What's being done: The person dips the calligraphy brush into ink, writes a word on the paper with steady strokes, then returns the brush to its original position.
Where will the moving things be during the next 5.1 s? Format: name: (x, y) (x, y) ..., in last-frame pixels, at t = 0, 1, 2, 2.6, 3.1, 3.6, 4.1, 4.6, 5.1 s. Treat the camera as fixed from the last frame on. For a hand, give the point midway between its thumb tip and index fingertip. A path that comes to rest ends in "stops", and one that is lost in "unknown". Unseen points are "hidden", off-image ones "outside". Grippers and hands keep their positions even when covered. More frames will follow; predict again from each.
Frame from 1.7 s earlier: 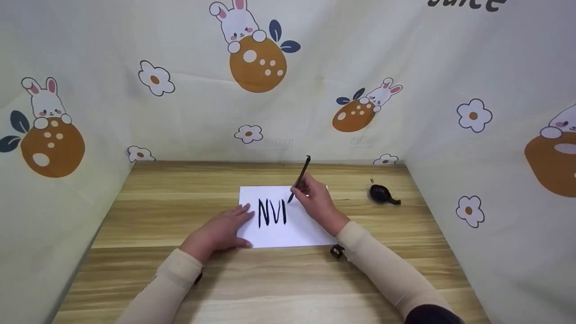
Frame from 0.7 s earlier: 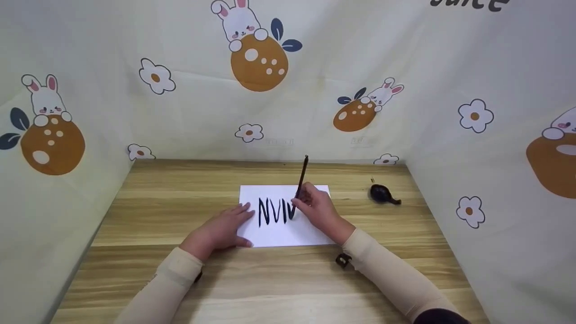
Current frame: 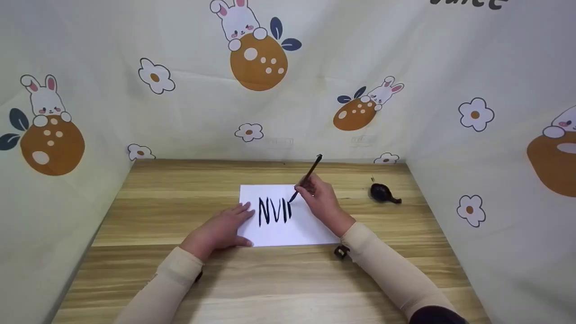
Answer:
right hand: (294, 189) (299, 191) (291, 202) (290, 198) (299, 191) (305, 188) (304, 189) (304, 192) (303, 197)

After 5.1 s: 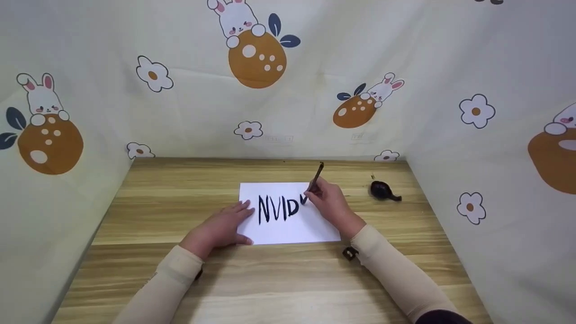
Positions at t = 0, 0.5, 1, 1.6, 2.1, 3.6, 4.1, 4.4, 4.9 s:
dark calligraphy brush: (313, 184) (313, 186) (314, 189) (323, 181) (326, 180) (325, 184) (327, 180) (329, 183) (334, 186)
right hand: (303, 195) (303, 199) (304, 204) (312, 195) (315, 190) (314, 196) (316, 190) (318, 194) (322, 200)

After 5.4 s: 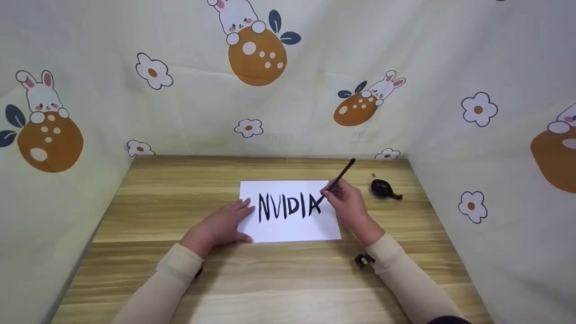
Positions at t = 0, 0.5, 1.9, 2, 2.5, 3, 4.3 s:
dark calligraphy brush: (335, 183) (334, 184) (349, 173) (351, 173) (379, 177) (401, 181) (398, 184)
right hand: (321, 194) (321, 194) (338, 179) (341, 179) (372, 180) (398, 178) (397, 189)

